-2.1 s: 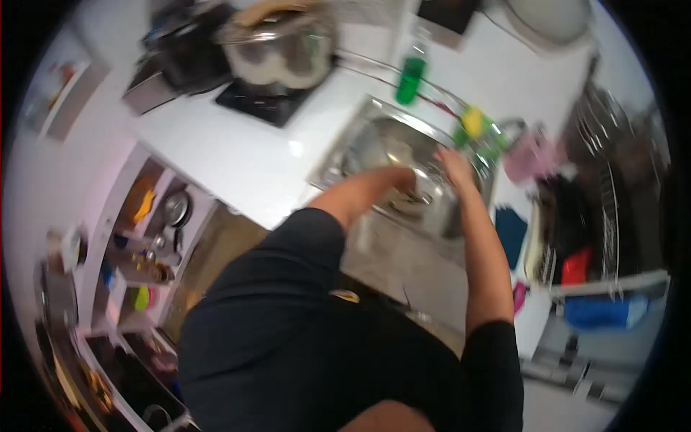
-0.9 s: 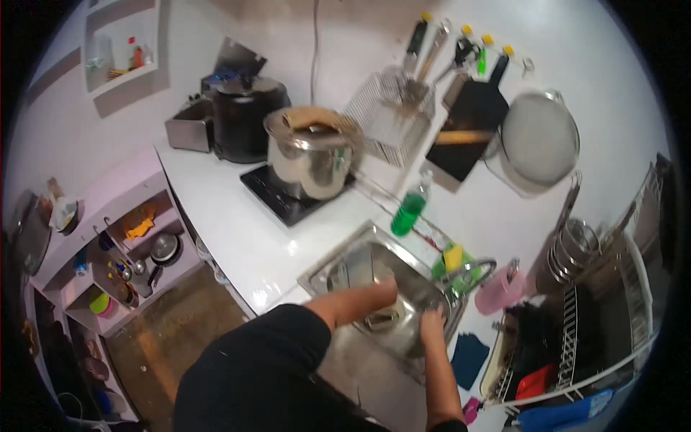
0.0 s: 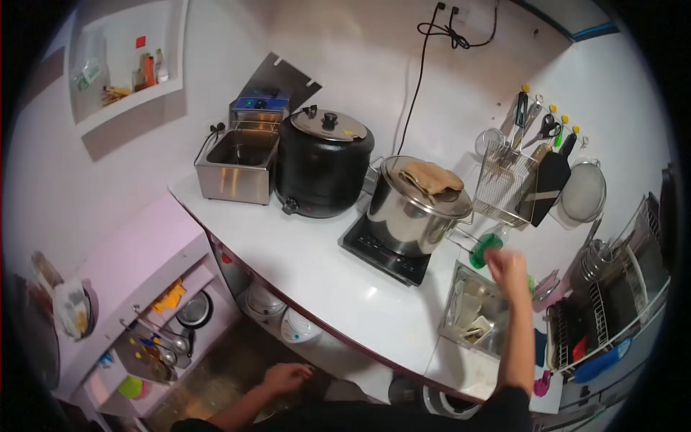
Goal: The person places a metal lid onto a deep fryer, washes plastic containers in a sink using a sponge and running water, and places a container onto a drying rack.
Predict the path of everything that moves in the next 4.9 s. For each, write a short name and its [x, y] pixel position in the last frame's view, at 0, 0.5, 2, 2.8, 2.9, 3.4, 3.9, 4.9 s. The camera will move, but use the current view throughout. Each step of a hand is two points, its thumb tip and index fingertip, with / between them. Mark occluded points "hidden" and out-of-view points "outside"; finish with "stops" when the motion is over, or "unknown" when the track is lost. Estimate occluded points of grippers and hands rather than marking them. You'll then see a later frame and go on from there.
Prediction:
metal fryer lid: [280, 81] [280, 81] [280, 81] [275, 78] [286, 83] [282, 72] [255, 99] [231, 162]
black power cords with plugs: [212, 135] [212, 135] [212, 146] [181, 192] [185, 191] [184, 189] [182, 183] [182, 183]
left hand: [313, 378]/[316, 372] [186, 330]/[183, 328] [217, 135]/[215, 141] [168, 198]/[172, 197] [171, 201]/[173, 202] [173, 200]/[173, 202] [172, 196]/[176, 202] [158, 213]/[161, 215]
right hand: [494, 259]/[495, 259] [434, 11]/[456, 12] [449, 75]/[446, 64] [286, 78]/[290, 79] [275, 94]/[281, 96] [277, 71]/[287, 77] [248, 69]/[250, 68] [239, 147]/[239, 146]

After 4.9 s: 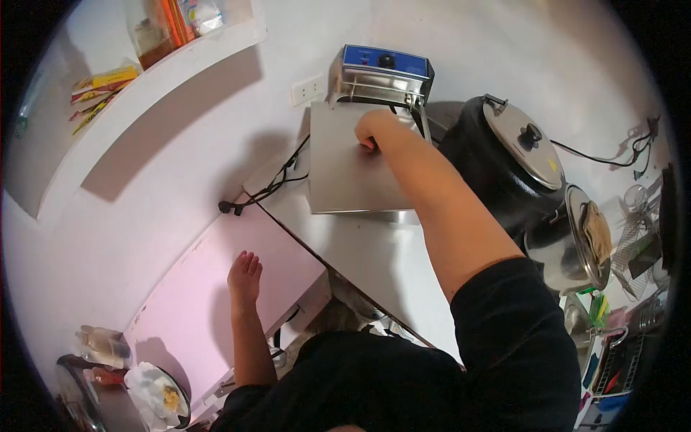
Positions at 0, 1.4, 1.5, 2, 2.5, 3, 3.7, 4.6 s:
metal fryer lid: [356, 160] [368, 147] [366, 151] [390, 173] stops
clear plastic container lid: hidden hidden hidden hidden [569, 338] [569, 338] [574, 330] [592, 353]
left hand: [244, 255]/[248, 250] [234, 251]/[238, 247] [234, 248]/[238, 245] [316, 149]/[320, 144] [597, 379]/[604, 376] [592, 364]/[595, 359] [569, 329]/[565, 325] [595, 343]/[597, 339]
right hand: [378, 142]/[371, 136] [385, 127]/[385, 125] [383, 130]/[384, 129] [423, 220]/[424, 216] outside outside [592, 342]/[590, 342] [602, 332]/[602, 327]

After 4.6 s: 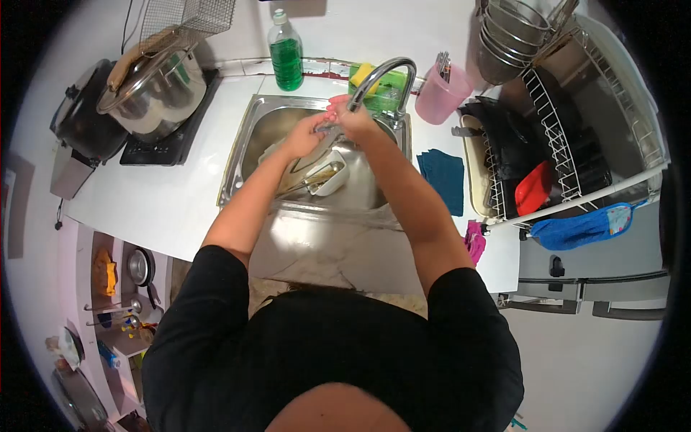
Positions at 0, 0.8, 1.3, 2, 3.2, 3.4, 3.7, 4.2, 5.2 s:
clear plastic container lid: [315, 149] [323, 164] [340, 162] [281, 155] [276, 161] [279, 151] [284, 148] [317, 160] [310, 139]
yellow and green sponge: [364, 77] [364, 77] [364, 77] [364, 77] [380, 85] [375, 88] [374, 73] [323, 129] hidden
left hand: [330, 133]/[335, 123] [301, 147]/[300, 146] [337, 154]/[334, 148] [258, 170]/[252, 158] [255, 180]/[256, 163] [260, 170]/[262, 152] [270, 167]/[270, 147] [303, 167]/[304, 142] [288, 151]/[297, 141]
right hand: [328, 108]/[323, 102] [326, 143]/[325, 129] [333, 129]/[330, 129] [378, 100]/[383, 102] [377, 83]/[384, 77] [376, 83]/[379, 84] [382, 63]/[383, 65] [317, 138]/[319, 133] [293, 158]/[296, 154]

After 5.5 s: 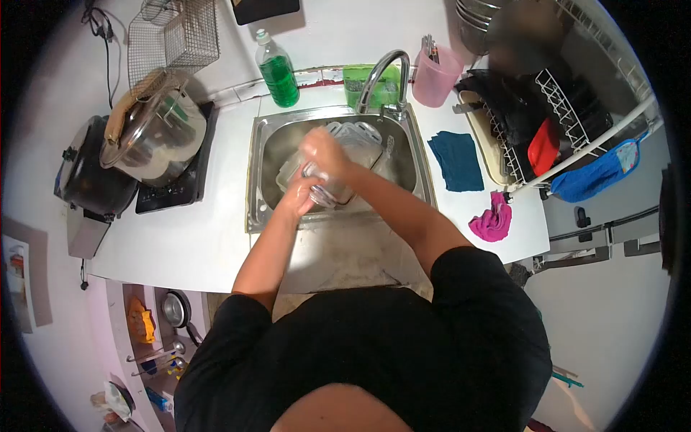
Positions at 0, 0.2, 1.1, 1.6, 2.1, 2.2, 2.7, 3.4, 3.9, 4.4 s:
clear plastic container lid: [348, 160] [342, 159] [339, 168] [303, 150] [300, 162] [299, 163] [311, 157] [328, 160] [298, 154] [228, 216]
yellow and green sponge: hidden hidden [296, 140] [307, 159] [318, 180] [322, 181] [335, 123] [286, 162] [327, 128] [365, 148]
left hand: [323, 181]/[319, 156] [321, 184]/[315, 157] [328, 177]/[323, 141] [298, 172]/[282, 138] [280, 170]/[272, 147] [271, 161]/[277, 147] [303, 177]/[300, 152] [307, 187]/[301, 151] [277, 171]/[270, 150] [229, 261]/[241, 245]
right hand: [315, 139]/[319, 138] [304, 154]/[306, 153] [308, 130]/[311, 127] [327, 143]/[329, 139] [329, 190]/[318, 177] [329, 194]/[317, 180] [320, 130]/[328, 122] [288, 151]/[289, 145] [306, 143]/[312, 140] [362, 147]/[367, 148]

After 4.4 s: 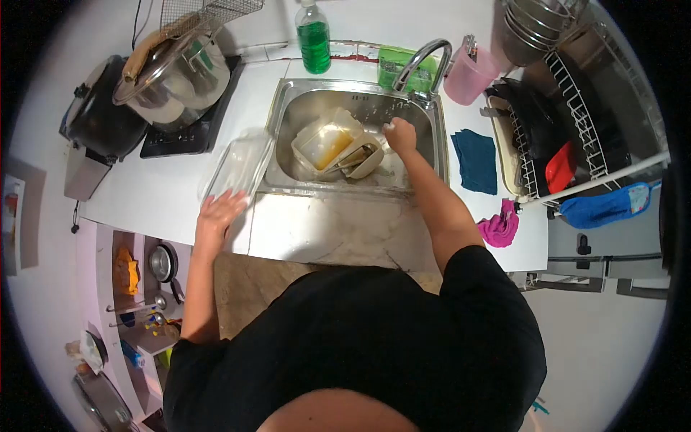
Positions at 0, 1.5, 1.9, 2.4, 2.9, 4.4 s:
clear plastic container lid: [238, 171] [220, 192] stops
translucent plastic container: [327, 141] [336, 127] [347, 140] [386, 143] [370, 133] [312, 118]
yellow and green sponge: [389, 129] [385, 78] [399, 58] [399, 58] [399, 58] [397, 66]
left hand: [231, 217]/[248, 201] [318, 130]/[312, 123] [318, 133]/[329, 142] [383, 126]/[377, 108] [348, 121]/[364, 129] [313, 143]/[280, 114]
right hand: [386, 127]/[391, 128] [390, 68]/[382, 68] [415, 98]/[409, 100] [374, 96]/[365, 97] [374, 96]/[371, 99] [403, 68]/[407, 67]

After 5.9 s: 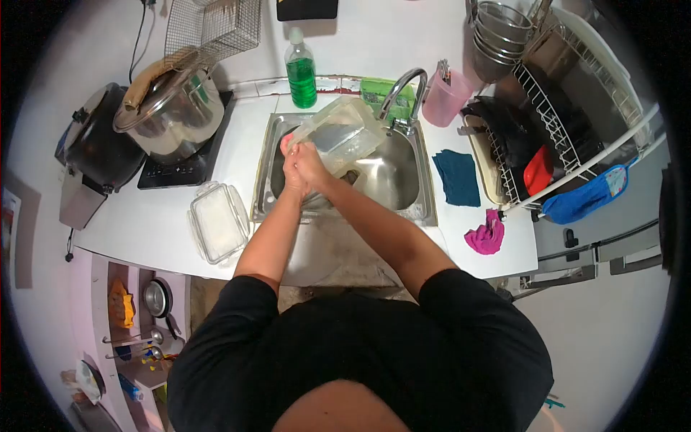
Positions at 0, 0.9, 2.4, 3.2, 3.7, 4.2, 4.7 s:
translucent plastic container: [335, 135] [333, 144] [330, 150] [310, 140] [315, 136] [321, 135] [332, 137]
left hand: [301, 144]/[298, 133] [298, 156]/[293, 138] [300, 161]/[293, 133] [307, 163]/[296, 146] [300, 148]/[300, 139] [309, 160]/[291, 128] [318, 152]/[302, 131]
right hand: [290, 154]/[287, 149] [305, 175]/[306, 173] [305, 178]/[296, 168] [300, 181]/[306, 169] [305, 151]/[306, 150] [310, 165]/[308, 162] [307, 151]/[309, 147]

